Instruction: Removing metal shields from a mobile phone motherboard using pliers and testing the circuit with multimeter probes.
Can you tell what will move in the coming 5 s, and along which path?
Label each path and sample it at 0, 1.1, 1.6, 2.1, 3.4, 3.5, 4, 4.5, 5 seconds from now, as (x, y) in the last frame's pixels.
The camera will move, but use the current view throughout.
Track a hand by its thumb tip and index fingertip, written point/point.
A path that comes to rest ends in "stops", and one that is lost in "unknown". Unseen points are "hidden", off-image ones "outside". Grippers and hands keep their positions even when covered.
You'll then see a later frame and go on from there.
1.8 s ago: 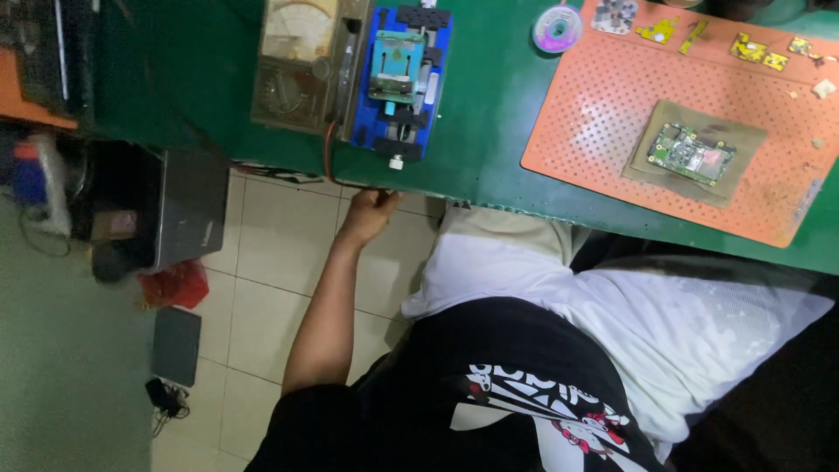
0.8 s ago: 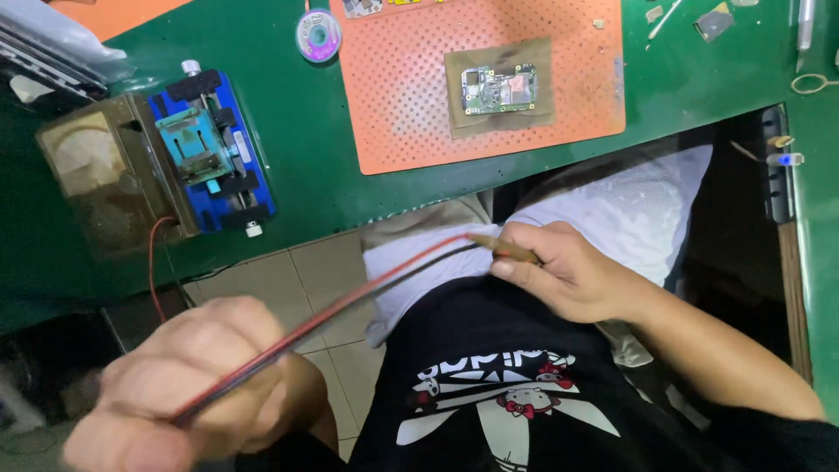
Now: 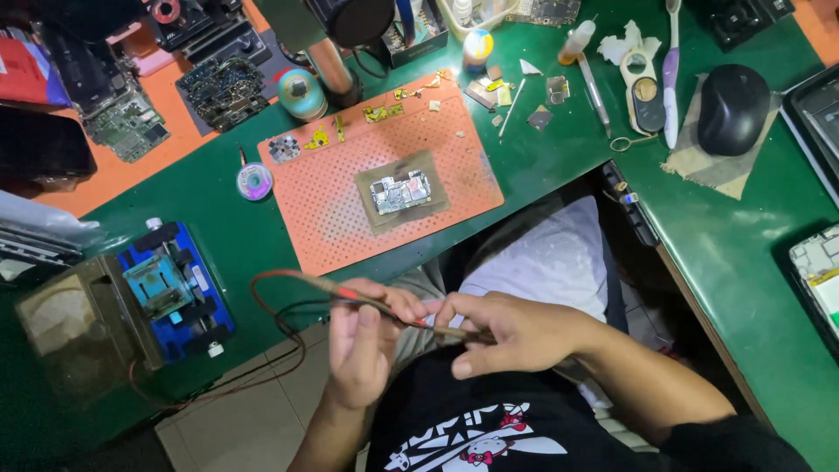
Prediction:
red multimeter probe: (343, 291) (35, 381) (212, 239) (253, 228) (297, 207) (320, 236) (353, 287) (495, 196) (472, 205)
black multimeter probe: (459, 333) (712, 111) (715, 121) (714, 116) (443, 185) (454, 193) (398, 282) (262, 232) (264, 266)
left hand: (374, 315)/(387, 297) (177, 320)/(174, 342) (240, 241)/(257, 183) (285, 217)/(299, 180) (340, 199)/(330, 202) (364, 230)/(355, 234) (379, 242)/(379, 249) (313, 191)/(311, 182) (271, 231)/(272, 208)
right hand: (460, 367)/(437, 338) (699, 99)/(725, 87) (714, 112)/(712, 103) (714, 107)/(712, 101) (420, 200)/(420, 191) (427, 222)/(416, 189) (409, 286)/(401, 284) (468, 192)/(474, 172) (447, 210)/(437, 180)

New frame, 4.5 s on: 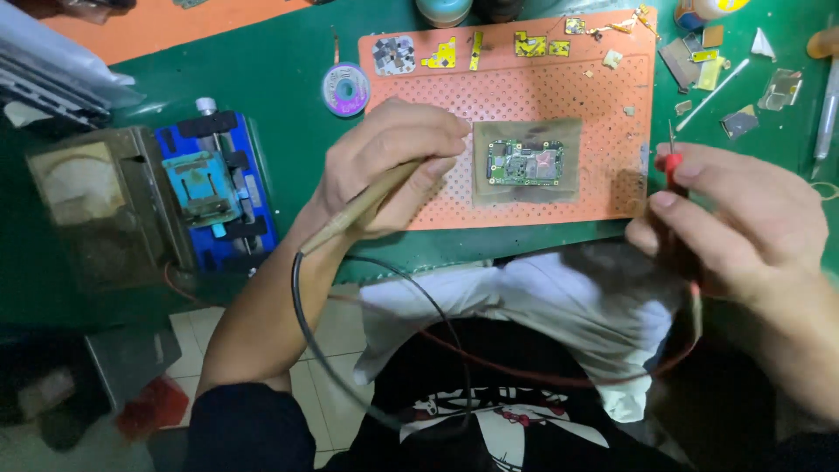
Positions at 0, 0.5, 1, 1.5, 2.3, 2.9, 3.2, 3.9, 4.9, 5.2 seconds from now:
red multimeter probe: (683, 236) (628, 225) (582, 204) (578, 202) (581, 209) (579, 211) (582, 208) (580, 208) (589, 263) (576, 273)
black multimeter probe: (374, 194) (375, 249) (266, 236) (198, 303) (247, 268) (265, 315) (267, 306) (262, 243) (32, 350) outside
blue circuit board holder: (218, 191) (218, 191) (218, 191) (218, 191) (218, 191) (218, 191) (218, 191) (234, 196) (32, 280) outside
left hand: (454, 156)/(460, 146) (405, 215)/(406, 175) (261, 216)/(224, 227) (210, 261)/(157, 293) (273, 246)/(200, 277) (262, 287)/(247, 306) (261, 292)/(253, 308) (311, 226)/(219, 255) (76, 312)/outside (32, 297)/outside
right hand: (644, 215)/(663, 190) (594, 221)/(588, 172) (541, 202)/(542, 174) (544, 201)/(544, 171) (544, 204)/(547, 179) (542, 204)/(547, 179) (544, 206)/(548, 181) (543, 204)/(547, 178) (539, 252)/(551, 229) (529, 258)/(536, 243)

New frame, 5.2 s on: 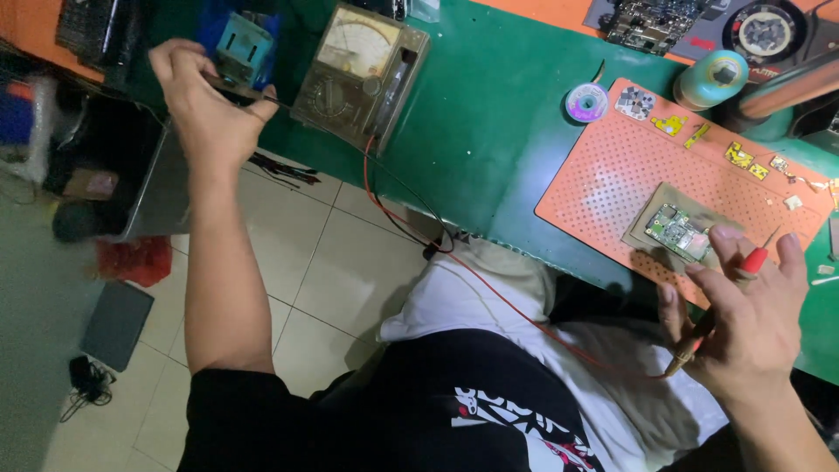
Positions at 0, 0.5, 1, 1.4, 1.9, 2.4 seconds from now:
red multimeter probe: (714, 312) (732, 300) (722, 283) (738, 283) (720, 271) (721, 265)
black multimeter probe: (236, 89) (315, 113) (445, 144) (496, 129) (719, 169) (668, 143)
blue circuit board holder: (241, 55) (263, 65) (263, 65) (263, 65) (263, 65) hidden
analog multimeter: (359, 79) (359, 79) (446, 95) (501, 77) stops
left hand: (269, 92)/(210, 77) (351, 113)/(296, 103) (472, 156)/(424, 127) (529, 115)/(482, 111) (769, 183)/(757, 197) (715, 162)/(699, 179)
right hand: (671, 287)/(698, 273) (688, 282)/(716, 266) (682, 264)/(705, 246) (698, 264)/(721, 240) (681, 251)/(707, 237) (686, 245)/(703, 238)

